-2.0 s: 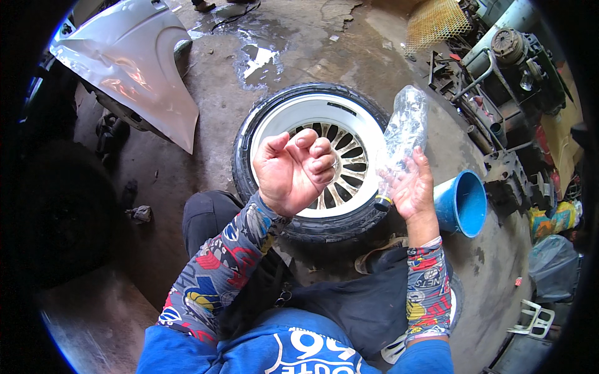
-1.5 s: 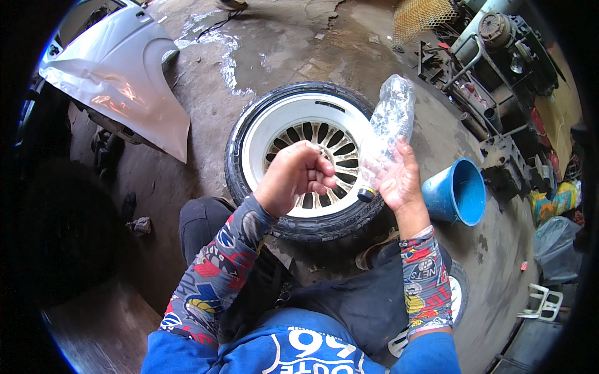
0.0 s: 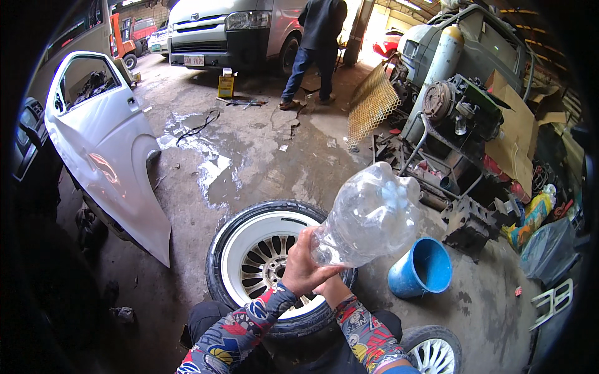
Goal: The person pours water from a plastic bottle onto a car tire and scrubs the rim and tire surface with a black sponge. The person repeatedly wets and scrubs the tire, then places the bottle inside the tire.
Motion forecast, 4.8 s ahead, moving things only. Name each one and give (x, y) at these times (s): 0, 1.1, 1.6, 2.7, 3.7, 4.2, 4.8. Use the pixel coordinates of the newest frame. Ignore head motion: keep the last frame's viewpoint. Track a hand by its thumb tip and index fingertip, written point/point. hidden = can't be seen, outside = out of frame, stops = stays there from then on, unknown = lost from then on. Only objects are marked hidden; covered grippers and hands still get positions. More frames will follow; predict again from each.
clear plastic bottle: (363, 223) (378, 242) (336, 229) (312, 217) (334, 228) (321, 220) (319, 216)
left hand: (345, 267)/(321, 228) (339, 273)/(324, 233) (340, 276)/(324, 232) (334, 274)/(313, 236) (335, 280)/(318, 245) (335, 279)/(318, 240) (334, 273)/(313, 238)
right hand: (319, 247)/(309, 249) (327, 245)/(315, 250) (327, 258)/(318, 264) (323, 261)/(313, 265) (325, 256)/(312, 261) (324, 260)/(313, 258) (319, 260)/(312, 265)

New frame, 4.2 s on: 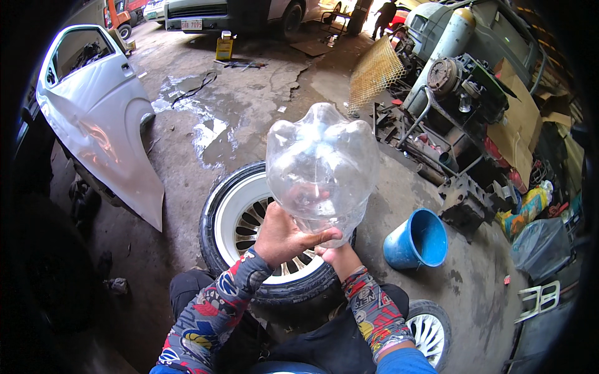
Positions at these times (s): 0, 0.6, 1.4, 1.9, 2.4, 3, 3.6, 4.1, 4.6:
clear plastic bottle: (322, 178) (320, 173) (288, 153) (328, 175) (385, 194) (381, 194) (382, 193) (377, 208) (358, 195)
left hand: (337, 240)/(320, 196) (337, 232)/(315, 193) (316, 198)/(282, 171) (329, 225)/(310, 187) (295, 213)/(304, 219) (302, 219)/(304, 228) (298, 198)/(316, 216) (327, 244)/(319, 216) (337, 262)/(320, 205)
right hand: (322, 222)/(310, 220) (316, 222)/(309, 227) (300, 233)/(312, 213) (313, 236)/(336, 187) (375, 216)/(380, 189) (354, 219)/(370, 192) (379, 210)/(373, 186) (388, 206)/(373, 199) (341, 229)/(349, 196)

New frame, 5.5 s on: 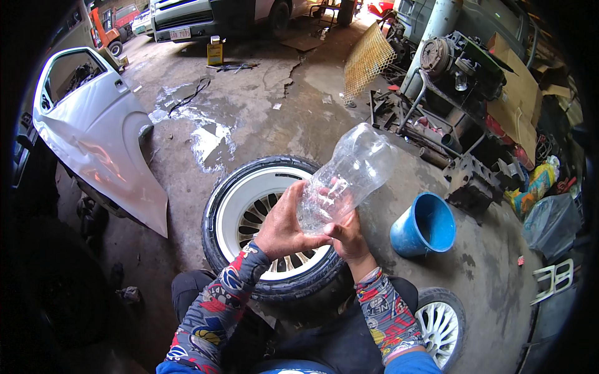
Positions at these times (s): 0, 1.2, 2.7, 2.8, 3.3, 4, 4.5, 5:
left hand: (329, 241)/(306, 181) (326, 230)/(301, 179) (335, 236)/(316, 185) (334, 246)/(315, 184) (337, 246)/(317, 189) (337, 250)/(313, 190) (334, 238)/(309, 190) (333, 238)/(316, 196)
right hand: (333, 229)/(333, 180) (313, 230)/(338, 185) (339, 223)/(344, 181) (331, 225)/(343, 185) (332, 229)/(354, 181) (336, 220)/(354, 181) (326, 233)/(344, 181) (329, 232)/(350, 182)

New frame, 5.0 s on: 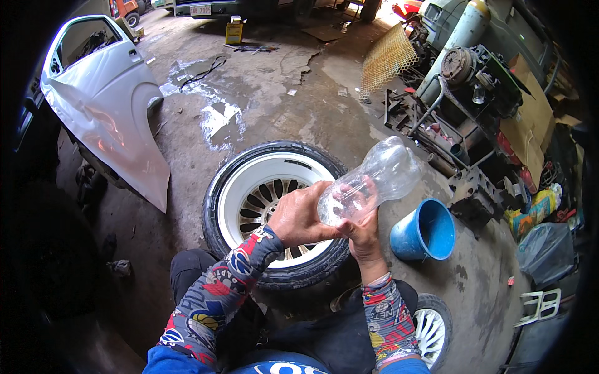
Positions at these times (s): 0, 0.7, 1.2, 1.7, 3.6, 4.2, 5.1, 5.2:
clear plastic bottle: (368, 184) (361, 179) (366, 180) (369, 183) (378, 180) (342, 183) (339, 189) (340, 189)
left hand: (345, 233)/(331, 187) (341, 217)/(328, 166) (344, 236)/(333, 171) (340, 233)/(331, 166) (342, 211)/(326, 184) (340, 206)/(322, 190) (341, 215)/(323, 186) (341, 216)/(322, 186)
right hand: (342, 226)/(365, 177) (328, 217)/(362, 176) (339, 216)/(366, 175) (328, 226)/(349, 180) (387, 199)/(370, 175) (314, 226)/(347, 182) (324, 229)/(342, 184) (324, 228)/(342, 184)

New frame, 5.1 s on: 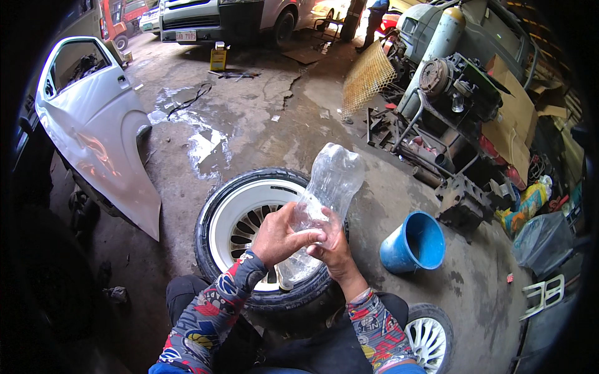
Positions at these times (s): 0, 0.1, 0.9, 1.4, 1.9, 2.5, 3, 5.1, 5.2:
clear plastic bottle: (321, 212) (322, 213) (370, 210) (403, 198) (414, 222) (395, 219) (397, 222) (380, 216) (380, 216)
left hand: (323, 237)/(306, 211) (323, 237)/(305, 211) (309, 265)/(297, 243) (251, 261)/(238, 256) (269, 285)/(261, 267) (267, 284)/(258, 266) (263, 284)/(255, 267) (269, 283)/(261, 271) (269, 283)/(261, 271)
right hand: (308, 251)/(325, 207) (309, 250)/(324, 207) (385, 211)/(373, 201) (414, 213)/(408, 194) (434, 219)/(412, 219) (404, 213)/(394, 214) (410, 218)/(397, 215) (364, 219)/(379, 207) (364, 219)/(380, 207)

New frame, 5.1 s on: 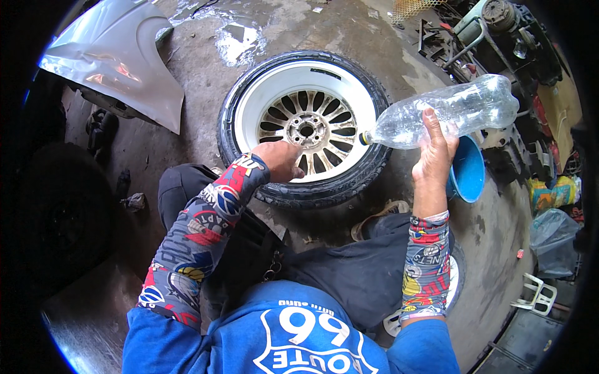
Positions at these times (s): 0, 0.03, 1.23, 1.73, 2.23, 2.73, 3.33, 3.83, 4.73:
clear plastic bottle: (444, 114) (443, 114) (443, 116) (437, 118) (437, 118) (439, 117) (406, 111) (394, 105) (340, 100)
left hand: (299, 173)/(291, 159) (300, 173)/(291, 159) (302, 175)/(294, 159) (301, 174)/(293, 158) (302, 174)/(295, 158) (314, 160)/(308, 134) (334, 164)/(319, 151) (340, 181)/(315, 171) (329, 188)/(315, 167)
right hand: (427, 110)/(442, 105) (426, 111)/(442, 106) (426, 114)/(439, 110) (427, 116)/(437, 116) (427, 116)/(436, 116) (422, 113)/(436, 110) (407, 113)/(407, 109) (392, 119)/(397, 108) (325, 144)/(352, 123)

